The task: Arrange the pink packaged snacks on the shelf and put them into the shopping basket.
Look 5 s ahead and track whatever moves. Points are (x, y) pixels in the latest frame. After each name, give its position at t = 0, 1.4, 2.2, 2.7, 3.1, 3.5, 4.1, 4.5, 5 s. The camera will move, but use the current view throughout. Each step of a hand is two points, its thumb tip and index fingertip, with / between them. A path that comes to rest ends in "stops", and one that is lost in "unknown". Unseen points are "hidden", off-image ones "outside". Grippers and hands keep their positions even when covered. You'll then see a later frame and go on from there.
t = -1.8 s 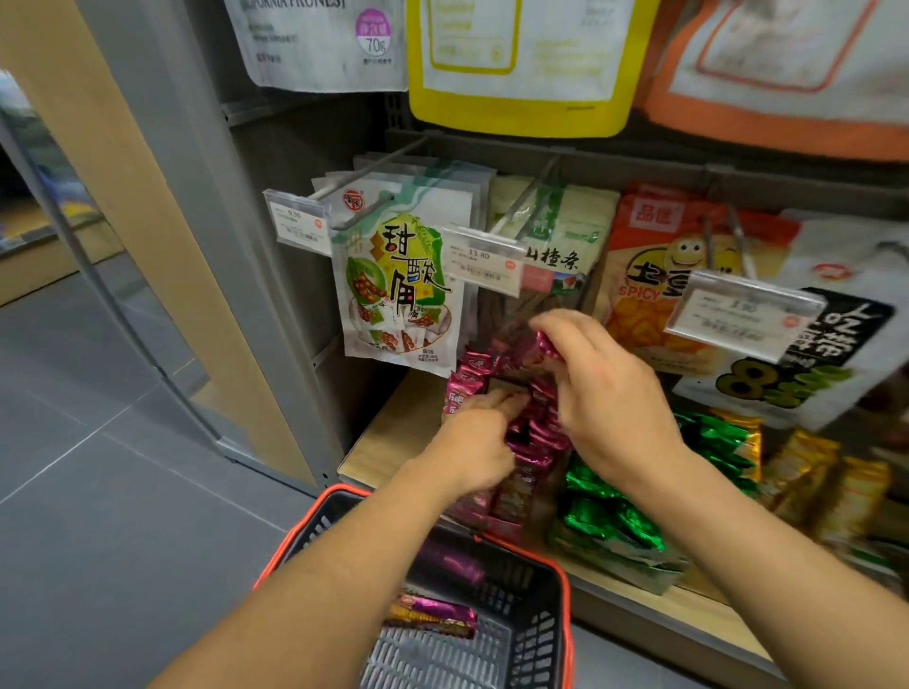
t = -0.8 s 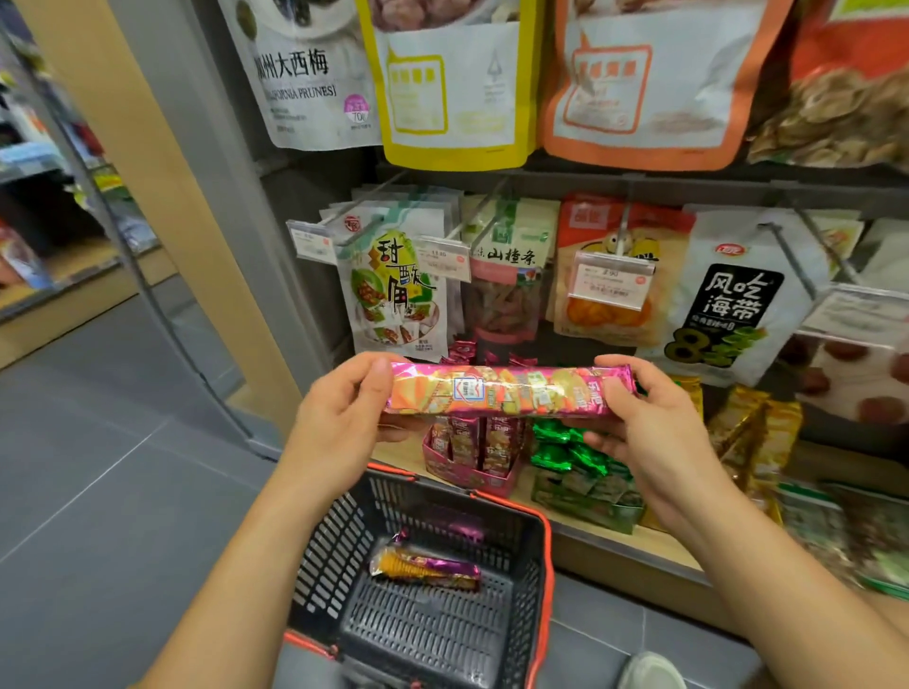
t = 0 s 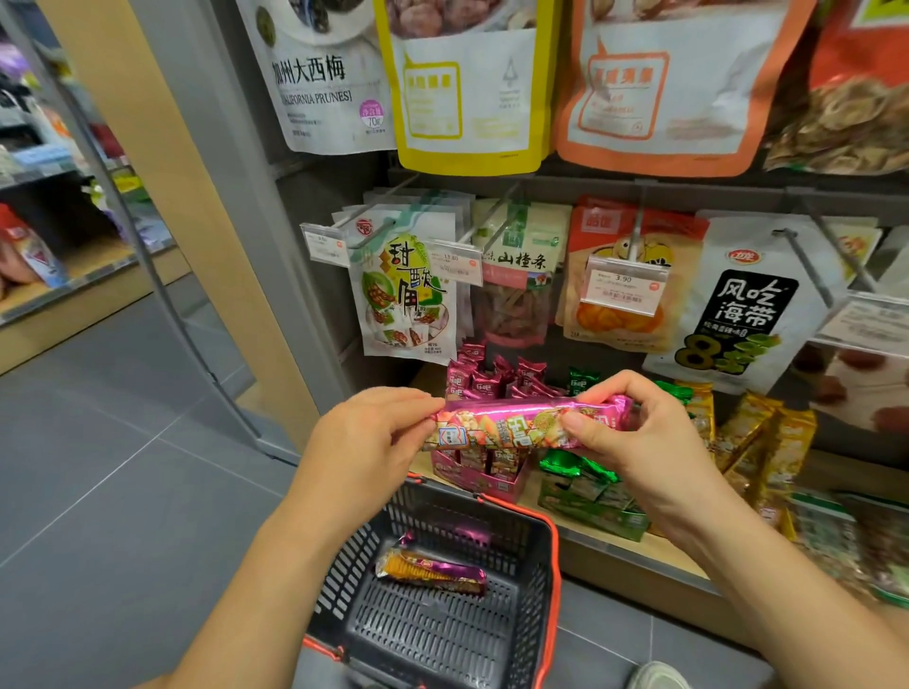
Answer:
pink snack packet: (514, 425) (510, 490) (446, 426) (478, 418) (497, 448) (487, 423) (490, 412) (555, 354) (509, 322)
left hand: (432, 424)/(446, 397) (468, 393)/(461, 361) (345, 347)/(364, 356) (410, 395)/(414, 392) (496, 442)/(514, 415) (474, 396)/(495, 388) (373, 387)/(390, 397) (447, 459)/(448, 473) (491, 374)/(513, 355)
right hand: (558, 416)/(581, 405) (479, 509)/(472, 417) (475, 490)/(482, 421) (549, 393)/(532, 406) (544, 401)/(529, 423) (462, 482)/(457, 411) (552, 421)/(533, 393) (590, 337)/(579, 313) (532, 329)/(526, 303)

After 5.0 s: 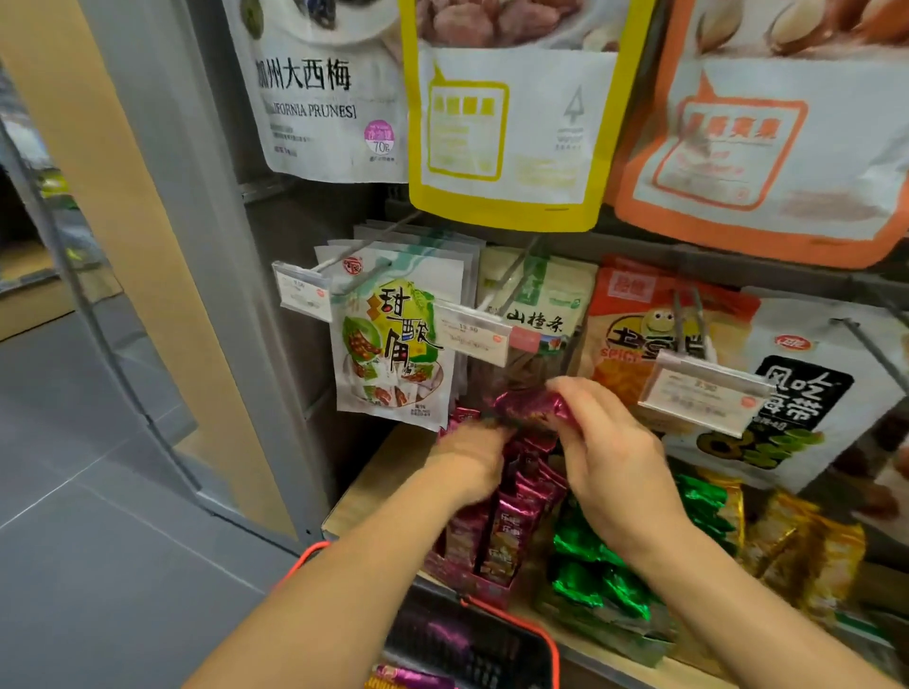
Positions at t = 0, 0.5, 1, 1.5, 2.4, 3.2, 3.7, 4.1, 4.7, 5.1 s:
pink snack packet: (528, 406) (495, 394) (447, 457) (426, 495) (416, 507) (455, 593) stops
pink snack packet: hidden hidden hidden (420, 471) (385, 468) (509, 641) outside outside (488, 653) (421, 625)
left hand: (491, 452)/(516, 428) (447, 420)/(470, 418) (402, 458)/(439, 437) (429, 454)/(444, 429) (386, 418)/(396, 384) (417, 445)/(444, 468) (421, 477)/(441, 513) (471, 522)/(468, 528) (483, 540)/(464, 499) (385, 471)/(398, 481)
right hand: (557, 419)/(550, 383) (532, 380)/(526, 349) (488, 415)/(475, 385) (433, 469)/(427, 421) (429, 490)/(426, 464) (498, 542)/(448, 562) (521, 646)/(456, 680) outside/(474, 658) (505, 604)/(439, 618) (466, 662)/outside

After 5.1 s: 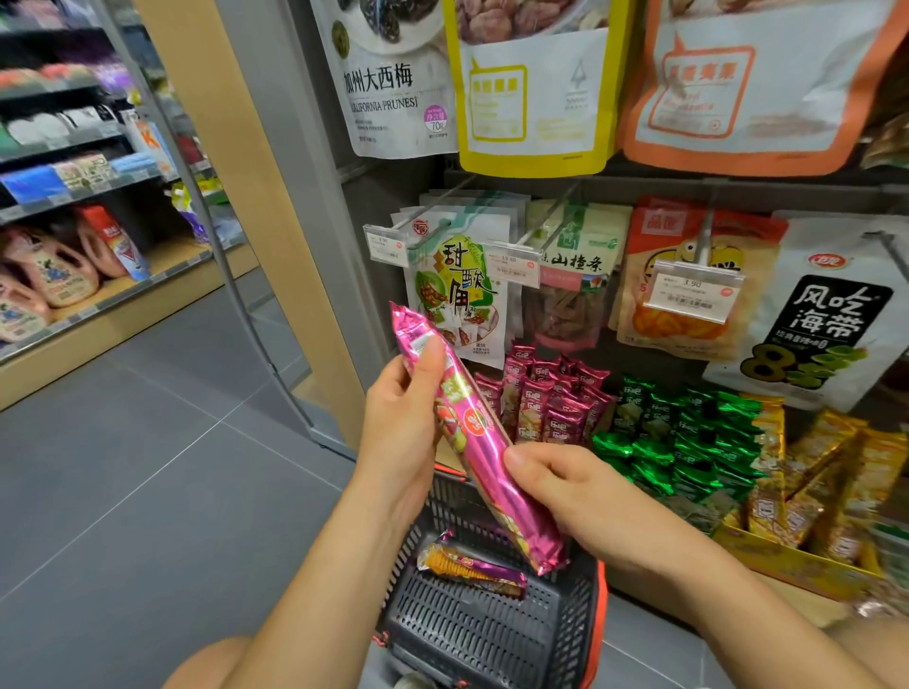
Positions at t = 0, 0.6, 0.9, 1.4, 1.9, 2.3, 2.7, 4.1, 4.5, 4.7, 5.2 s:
pink snack packet: (487, 401) (487, 401) (487, 401) (487, 401) (487, 401) (487, 401) (487, 401) (481, 419) (485, 403) (488, 410) (488, 413)
pink snack packet: (476, 438) (536, 489) (590, 416) (539, 413) (536, 405) (544, 418) (559, 435) (500, 377) (505, 388) (506, 378) hidden
pink snack packet: hidden hidden hidden hidden hidden hidden hidden hidden (515, 348) (515, 349) (508, 369)
left hand: (449, 342)/(459, 360) (574, 494)/(564, 474) (550, 517)/(547, 485) (458, 466)/(455, 412) (427, 402)/(433, 388) (445, 431)/(446, 423) (481, 462)/(484, 434) (499, 428)/(494, 403) (511, 397)/(505, 348) (507, 383)/(509, 360) (502, 406)/(498, 397)
right hand: (503, 449)/(489, 494) (552, 389)/(527, 392) (632, 353)/(606, 367) (631, 370)/(612, 361) (634, 369)/(612, 356) (616, 381)/(606, 369) (608, 395)/(613, 387) (499, 360)/(504, 339) (520, 392)/(499, 370) (527, 341)/(523, 341) (510, 363)/(513, 346)

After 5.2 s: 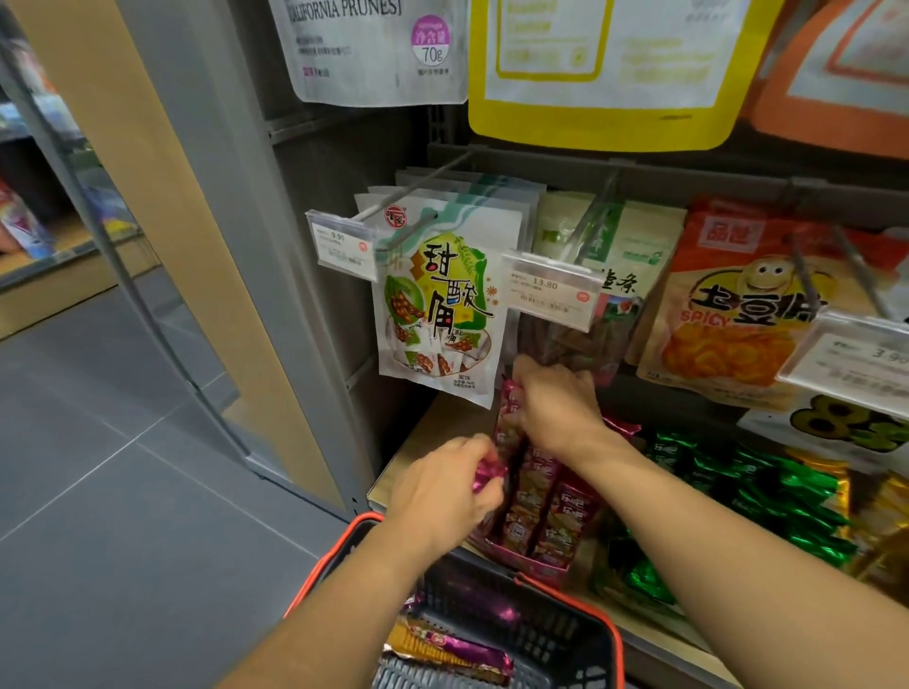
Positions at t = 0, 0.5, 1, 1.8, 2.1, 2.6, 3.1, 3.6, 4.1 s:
pink snack packet: (486, 490) (489, 484) (517, 511) stops
pink snack packet: (510, 419) (572, 422) (712, 664) (681, 608) (670, 630) (652, 657) outside outside outside
left hand: (501, 470)/(494, 455) (505, 492)/(489, 425) (631, 579)/(574, 654) (467, 564)/(498, 559) (561, 615)/(563, 569) (590, 608)/(598, 558) outside/(618, 526) (603, 591)/(520, 431) (373, 462)/(416, 488)
right hand: (509, 405)/(515, 384) (611, 421)/(602, 408) (849, 511)/(872, 522) (808, 520)/(762, 519) (776, 529)/(743, 523) (727, 557)/(712, 532) (730, 639)/(640, 586) outside outside

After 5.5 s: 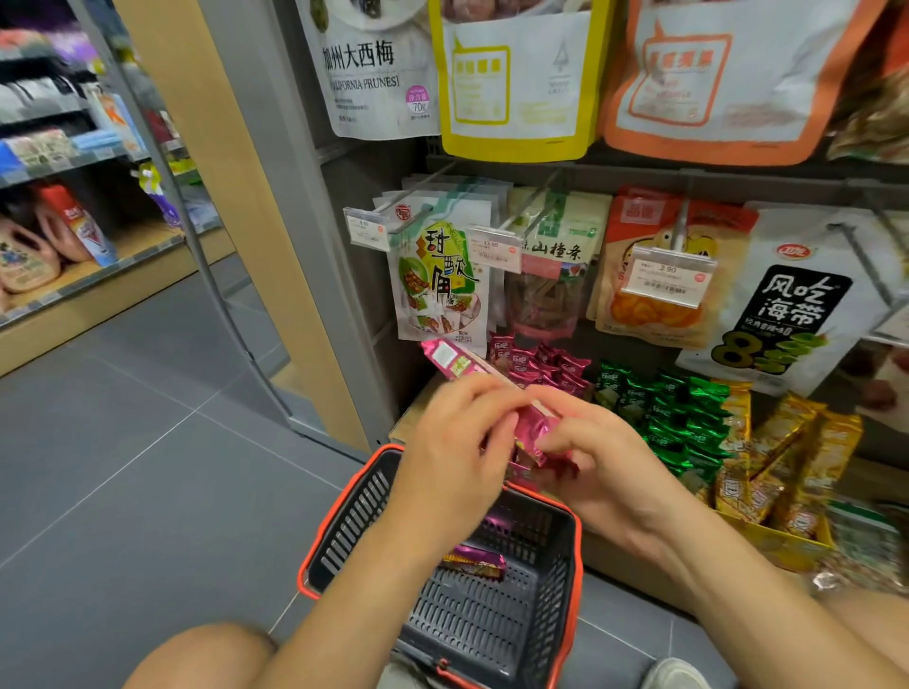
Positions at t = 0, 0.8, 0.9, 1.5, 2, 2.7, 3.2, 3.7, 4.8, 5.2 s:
pink snack packet: (500, 401) (491, 416) (504, 412) (545, 408) (513, 328) (496, 355) (494, 349) hidden hidden hidden
pink snack packet: hidden hidden hidden hidden hidden hidden hidden (499, 351) (567, 391) (565, 408)
left hand: (517, 415)/(525, 380) (376, 368)/(377, 384) (389, 385)/(390, 391) (470, 442)/(466, 419) (494, 394)/(488, 360) (492, 391)/(482, 322) (497, 397)/(489, 346) (481, 371)/(491, 359) (470, 369)/(470, 339) (439, 386)/(459, 362)
right hand: (527, 452)/(495, 404) (527, 442)/(523, 397) (543, 418)/(546, 382) (590, 379)/(601, 344) (540, 330)/(534, 300) (482, 362)/(482, 350) (499, 359)/(509, 364) (498, 349)/(502, 347) (613, 402)/(610, 375) (633, 403)/(620, 389)

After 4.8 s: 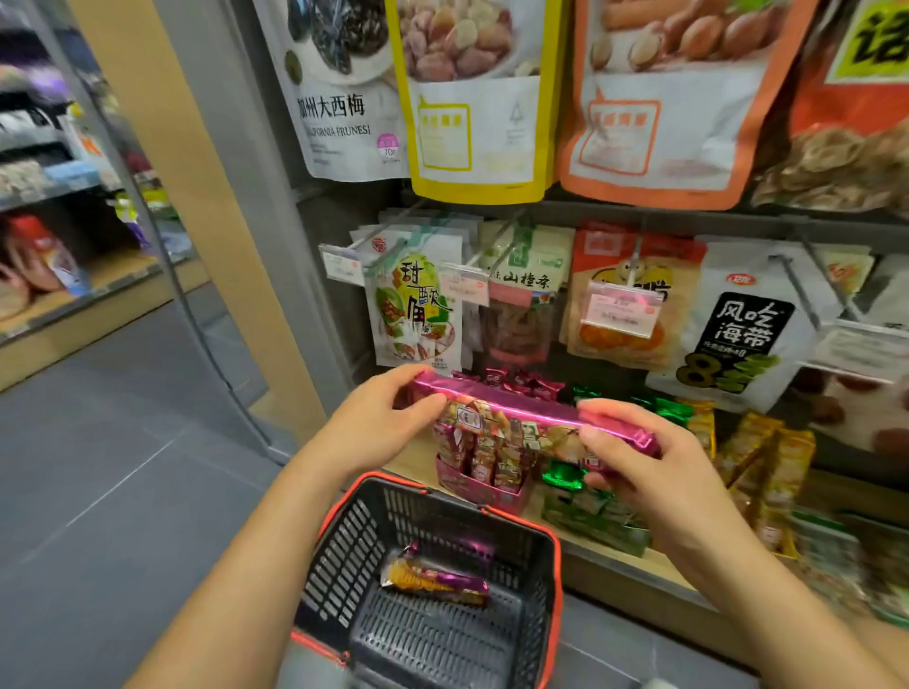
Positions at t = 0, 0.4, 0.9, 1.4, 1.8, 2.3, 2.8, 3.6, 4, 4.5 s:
pink snack packet: (533, 419) (529, 437) (526, 447) (501, 463) (496, 491) (483, 525) (467, 456) (466, 426) (440, 423) (462, 448)
left hand: (442, 399)/(442, 369) (411, 417)/(430, 394) (436, 433)/(450, 419) (468, 446)/(475, 449) (506, 459)/(520, 432) (510, 452)/(523, 426) (406, 366)/(427, 382) (493, 430)/(481, 422) (424, 386)/(435, 395) (492, 477)/(493, 447)
right hand: (573, 430)/(570, 404) (587, 433)/(578, 418) (568, 435)/(563, 428) (543, 449)/(541, 418) (536, 460)/(541, 432) (494, 498)/(499, 445) (466, 525)/(470, 449) (509, 458)/(507, 451) (501, 500)/(483, 444) (464, 534)/(474, 442)

